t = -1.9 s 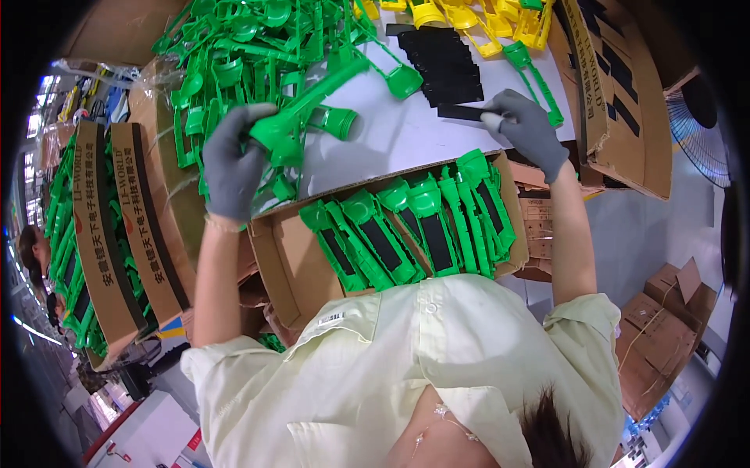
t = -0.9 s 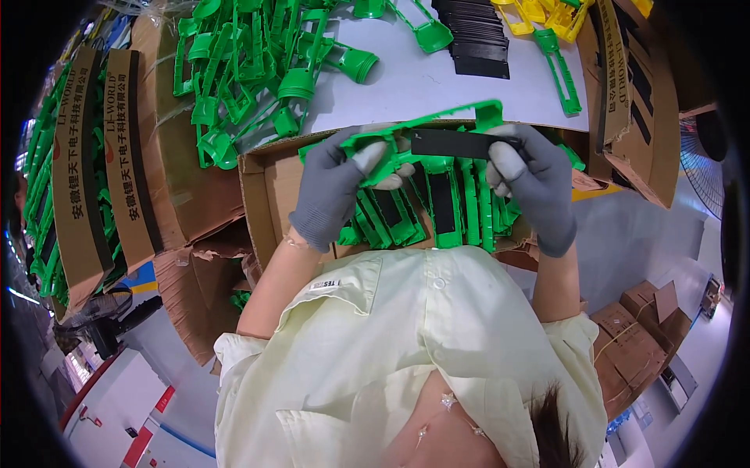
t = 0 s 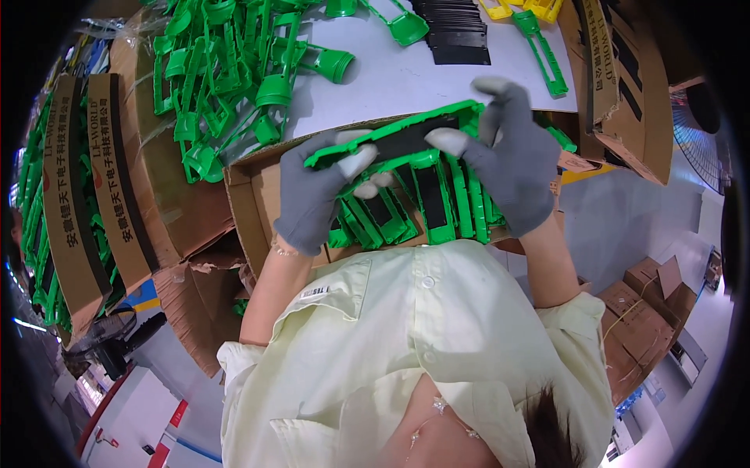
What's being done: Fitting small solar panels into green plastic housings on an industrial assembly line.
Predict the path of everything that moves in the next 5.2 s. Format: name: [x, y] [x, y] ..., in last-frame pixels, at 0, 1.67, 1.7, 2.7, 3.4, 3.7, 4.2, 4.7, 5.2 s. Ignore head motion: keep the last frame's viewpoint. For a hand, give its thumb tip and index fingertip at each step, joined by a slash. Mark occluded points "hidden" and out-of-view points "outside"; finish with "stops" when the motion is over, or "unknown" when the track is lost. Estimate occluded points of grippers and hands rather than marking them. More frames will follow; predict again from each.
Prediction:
green plastic housing: [398, 143] [430, 188] stops
small black solar panel: [410, 139] [432, 198] stops
green plastic housing: hidden [258, 36] [250, 39] [393, 149] [386, 180] [291, 204] [276, 199] stops
small black solar panel: hidden [459, 65] [462, 65] [409, 145] [396, 177] [297, 203] [281, 206] stops
green plastic housing: hidden hidden hidden hidden hidden hidden [278, 95] [269, 86] [308, 105]
left hand: [369, 152]/[371, 137] [242, 86]/[246, 51] [238, 89]/[237, 56] [355, 157]/[363, 140] [363, 183]/[365, 165] [262, 213]/[263, 198] [262, 85]/[268, 57] [259, 58]/[283, 29] [259, 113]/[264, 96]
right hand: [450, 125]/[464, 104] [479, 76]/[487, 60] [479, 77]/[487, 63] [429, 138]/[436, 125] [428, 167]/[436, 157] [414, 191]/[413, 150] [477, 69]/[477, 55] [475, 57]/[481, 42] [478, 69]/[476, 59]

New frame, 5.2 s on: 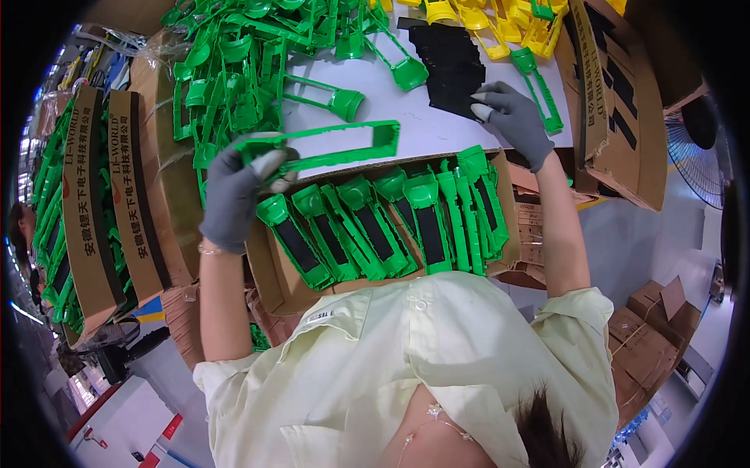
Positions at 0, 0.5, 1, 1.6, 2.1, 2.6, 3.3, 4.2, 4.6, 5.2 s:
green plastic housing: [319, 146] [390, 167] [393, 184] [393, 204] [361, 242] [281, 258] [286, 228] stops
small black solar panel: [457, 108] [420, 168] [413, 179] [402, 204] [370, 240] [288, 259] [296, 231] stops
green plastic housing: hidden hidden hidden hidden hidden hidden [174, 101] [363, 143] [391, 170] [390, 178]
small black solar panel: hidden hidden hidden hidden hidden hidden [454, 108] [495, 110] [419, 168] [412, 174]
left hand: [274, 152]/[279, 135] [351, 181]/[357, 160] [374, 191]/[381, 177] [372, 209]/[374, 193] [344, 243]/[344, 231] [264, 243]/[263, 229] [174, 152]/[166, 141] [333, 178]/[334, 155] [359, 194]/[366, 171] [377, 195]/[379, 180]
right hand: [477, 110]/[476, 99] [443, 161]/[440, 148] [429, 175]/[438, 163] [428, 196]/[434, 187] [399, 233]/[409, 229] [425, 208]/[423, 174] [481, 113]/[485, 96] [482, 102]/[481, 90] [435, 159]/[434, 148] [424, 173]/[450, 154]

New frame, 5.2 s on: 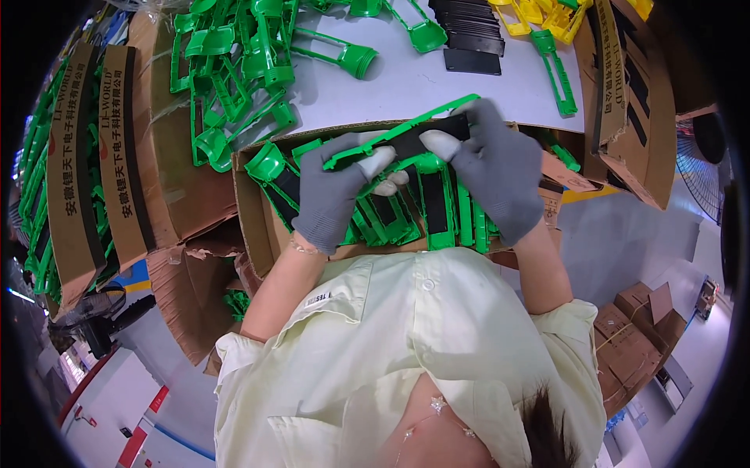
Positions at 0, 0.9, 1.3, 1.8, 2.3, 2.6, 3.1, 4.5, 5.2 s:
green plastic housing: [401, 138] [271, 223] [318, 209] stops
small black solar panel: [424, 137] [279, 227] [321, 222] stops
green plastic housing: hidden hidden hidden [151, 70] [360, 33] [401, 101] [413, 131] [237, 213] [244, 195]
small black solar panel: hidden hidden hidden [473, 61] [470, 65] [510, 78] [440, 131] [253, 218] [256, 207]
left hand: [387, 154]/[389, 139] [258, 206]/[256, 192] [196, 87]/[180, 75] [136, 56]/[129, 47] [274, 93]/[279, 68] [354, 120]/[363, 106] [378, 142]/[388, 127] [226, 190]/[220, 173] [234, 36]/[211, 38]
right hand: [438, 136]/[466, 119] [424, 192]/[425, 162] [455, 157]/[458, 134] [500, 78]/[501, 63] [472, 67]/[471, 48] [530, 72]/[535, 52] [459, 124]/[462, 106] [431, 189]/[434, 151] [488, 98]/[492, 83]

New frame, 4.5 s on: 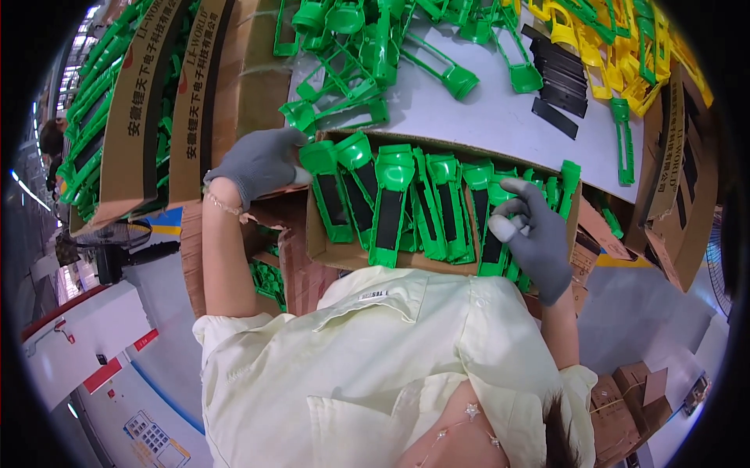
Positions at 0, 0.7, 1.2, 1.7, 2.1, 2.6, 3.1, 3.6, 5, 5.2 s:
green plastic housing: [327, 191] [336, 176] stops
green plastic housing: hidden hidden [288, 13] [465, 110] [475, 146] [483, 174] [481, 165] [487, 174] [481, 209] [481, 209]
small black solar panel: [554, 118] [554, 118] [548, 122] [549, 119] [563, 160] [510, 174] [520, 171] [504, 176] [475, 216] [475, 216]
left hand: [302, 166]/[299, 147] [341, 20]/[316, 15] [283, 26]/[283, 16] [411, 124]/[429, 106] [438, 154]/[445, 134] [455, 172]/[463, 155] [449, 163]/[458, 146] [459, 174]/[469, 161] [514, 95]/[498, 71] [514, 81]/[486, 67]
right hand: [498, 221]/[507, 186] [564, 152]/[569, 139] [558, 137]/[565, 123] [546, 128]/[555, 114] [582, 148]/[582, 133] [530, 168]/[533, 153] [539, 170]/[538, 157] [523, 171]/[527, 165] [557, 114]/[563, 99] [548, 113]/[555, 98]

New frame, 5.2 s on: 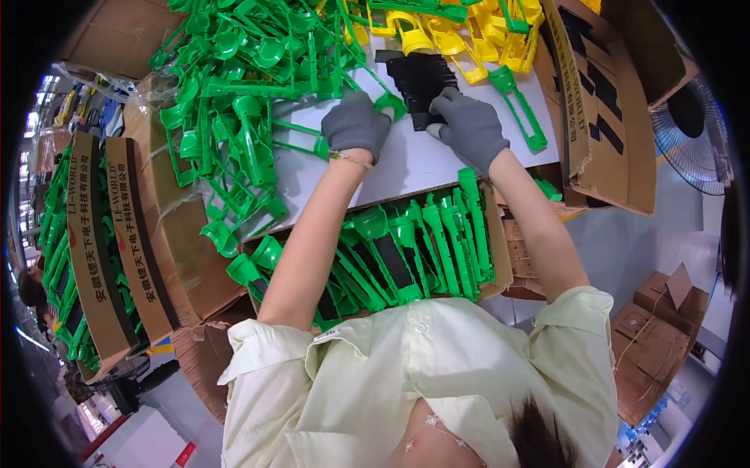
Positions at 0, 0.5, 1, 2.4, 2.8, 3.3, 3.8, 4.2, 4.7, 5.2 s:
green plastic housing: [373, 89] [312, 155] [363, 206] [425, 265] [433, 245] [416, 256] stops
small black solar panel: [431, 122] [448, 130] [389, 207] [431, 270] [435, 255] [418, 257] stops
green plastic housing: [302, 138] [302, 138] [302, 138] [302, 138] [302, 138] [299, 138] [380, 194] [389, 210] [384, 214] [416, 274]
small black solar panel: hidden hidden hidden [439, 108] [439, 108] [444, 116] [407, 199] [408, 210] [407, 208] [423, 275]
left hand: [390, 113]/[361, 112] [305, 175]/[295, 154] [333, 220]/[340, 201] [412, 253]/[406, 246] [418, 227]/[403, 191] [321, 171]/[306, 138] [344, 212]/[351, 194] [357, 228]/[364, 208] [369, 234]/[371, 213] [398, 272]/[400, 264]
right hand: [434, 126]/[435, 108] [446, 125]/[453, 110] [410, 187]/[409, 173] [451, 274]/[460, 270] [469, 123]/[467, 102] [463, 123]/[472, 109] [430, 188]/[432, 173] [425, 208]/[432, 190] [421, 216]/[438, 180] [444, 281]/[454, 273]

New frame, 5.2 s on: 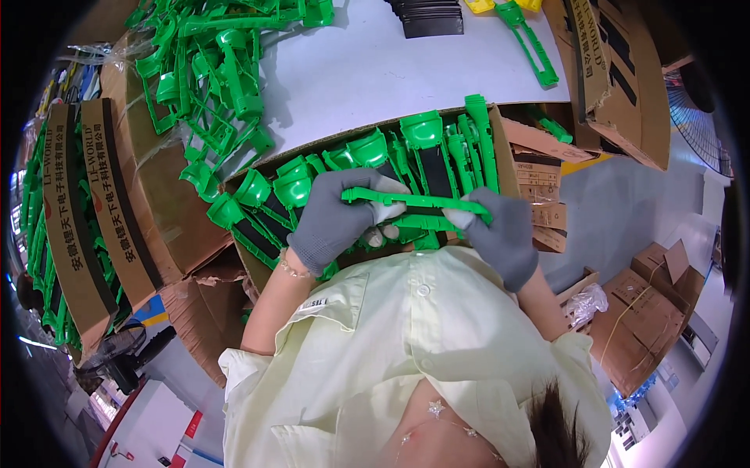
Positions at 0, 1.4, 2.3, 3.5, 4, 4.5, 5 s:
green plastic housing: [416, 211] [449, 167] hidden hidden hidden hidden hidden
small black solar panel: [424, 212] [448, 167] hidden hidden hidden hidden hidden
green plastic housing: hidden [216, 143] [360, 115] [385, 215] [363, 196] [364, 188] [364, 188]
small black solar panel: [434, 28] [433, 39] [401, 115] [396, 213] [367, 203] [369, 192] [369, 192]
green plastic housing: hidden [364, 102] [364, 102] [364, 102] [364, 102] [365, 98] [350, 128]
small black solar panel: hidden hidden [434, 42] [434, 42] [434, 42] [436, 38] [417, 84]
left hand: [397, 204]/[399, 195] [221, 167]/[194, 163] [317, 128]/[326, 107] [365, 212]/[368, 196] [337, 179]/[316, 149] [322, 125]/[349, 105] [323, 129]/[338, 114]
right hand: [448, 216]/[458, 209] [458, 48]/[467, 40] [442, 96]/[434, 87] [427, 208]/[439, 196] [464, 53]/[463, 34] [458, 52]/[465, 35] [477, 82]/[467, 68]

